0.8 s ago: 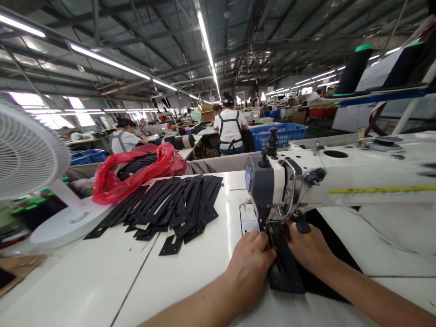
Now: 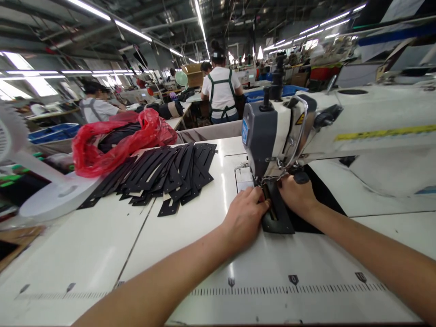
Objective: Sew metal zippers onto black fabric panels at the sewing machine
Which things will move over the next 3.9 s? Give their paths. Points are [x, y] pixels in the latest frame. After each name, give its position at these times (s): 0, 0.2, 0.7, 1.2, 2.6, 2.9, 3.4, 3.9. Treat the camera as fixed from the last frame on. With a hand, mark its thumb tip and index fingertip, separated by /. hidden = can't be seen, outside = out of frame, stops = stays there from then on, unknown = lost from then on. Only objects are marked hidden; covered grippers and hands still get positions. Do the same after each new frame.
black fabric panel with metal zipper: [300, 207] [301, 205] [310, 200] [307, 192] [295, 181] stops
left hand: [266, 206]/[270, 205] [259, 209]/[269, 200] [269, 217]/[272, 213] [272, 208]/[271, 207] [262, 198]/[265, 196] stops
right hand: [272, 180]/[276, 186] [277, 188]/[276, 190] [293, 224]/[271, 213] [291, 217]/[269, 204] [282, 188]/[271, 191] stops

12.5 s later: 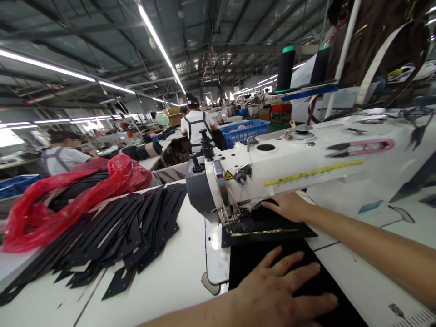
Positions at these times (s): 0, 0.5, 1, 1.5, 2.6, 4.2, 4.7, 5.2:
black fabric panel with metal zipper: [276, 250] [267, 257] [273, 259] [274, 253] [276, 249] [274, 272] [272, 278] [274, 270]
left hand: outside/[338, 301] [223, 248]/[226, 243] [224, 242]/[228, 240] [229, 249]/[231, 245] [229, 244]/[230, 242] [244, 278]/[253, 264] [236, 245]/[239, 243] [226, 281]/[233, 280]
right hand: [264, 203]/[262, 193] [269, 266]/[263, 270] [239, 248]/[233, 247] [242, 245]/[231, 234] [243, 240]/[228, 232] [272, 245]/[257, 245] outside unknown

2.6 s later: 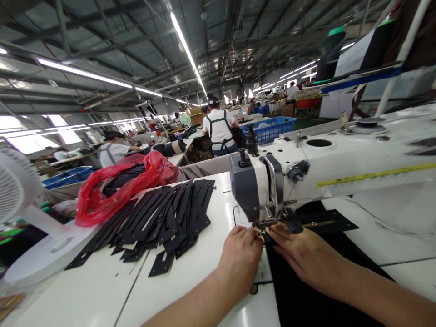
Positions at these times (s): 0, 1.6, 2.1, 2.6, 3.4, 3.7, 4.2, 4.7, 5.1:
black fabric panel with metal zipper: [320, 259] [334, 286] [323, 291] [322, 282] [323, 286] [322, 287] [316, 282] [315, 286] [317, 287]
left hand: [262, 245]/[263, 243] [289, 284]/[299, 272] [275, 248]/[278, 246] [264, 283]/[271, 284] [262, 267]/[262, 266] [263, 267]/[262, 266] [260, 263]/[263, 252] [267, 263]/[274, 256] [270, 263]/[275, 256]
right hand: [279, 243]/[262, 233] [337, 255]/[312, 252] outside unknown

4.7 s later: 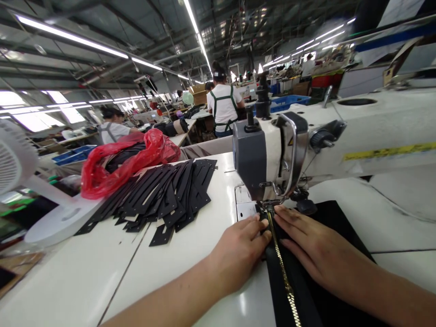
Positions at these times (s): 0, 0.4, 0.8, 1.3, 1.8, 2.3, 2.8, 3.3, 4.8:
black fabric panel with metal zipper: [320, 268] [322, 269] [324, 269] [327, 261] [330, 260] [326, 252] [337, 262] [342, 262] [329, 243]
left hand: [269, 242]/[277, 236] [272, 243]/[278, 236] [271, 243]/[278, 237] [266, 236]/[276, 228] [271, 257]/[278, 247] [267, 252]/[278, 236] [285, 295]/[290, 277] [294, 275]/[275, 270] [276, 277]/[272, 284]
right hand: [288, 237]/[273, 217] [290, 235]/[274, 215] [291, 233]/[274, 214] [287, 226]/[271, 211] [296, 269]/[283, 255] [291, 245]/[282, 243] outside/[296, 290] [298, 250]/[310, 272] [301, 273]/[302, 290]

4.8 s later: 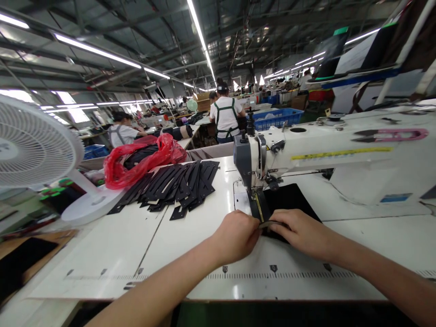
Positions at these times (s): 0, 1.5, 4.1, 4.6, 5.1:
left hand: [257, 231]/[255, 236] [266, 237]/[267, 242] [267, 237]/[269, 238] [265, 233]/[268, 234] [264, 222]/[264, 223]
right hand: [270, 224]/[271, 235] [276, 240]/[261, 221] [276, 245]/[270, 233] [274, 243]/[264, 222] [269, 226]/[261, 209]

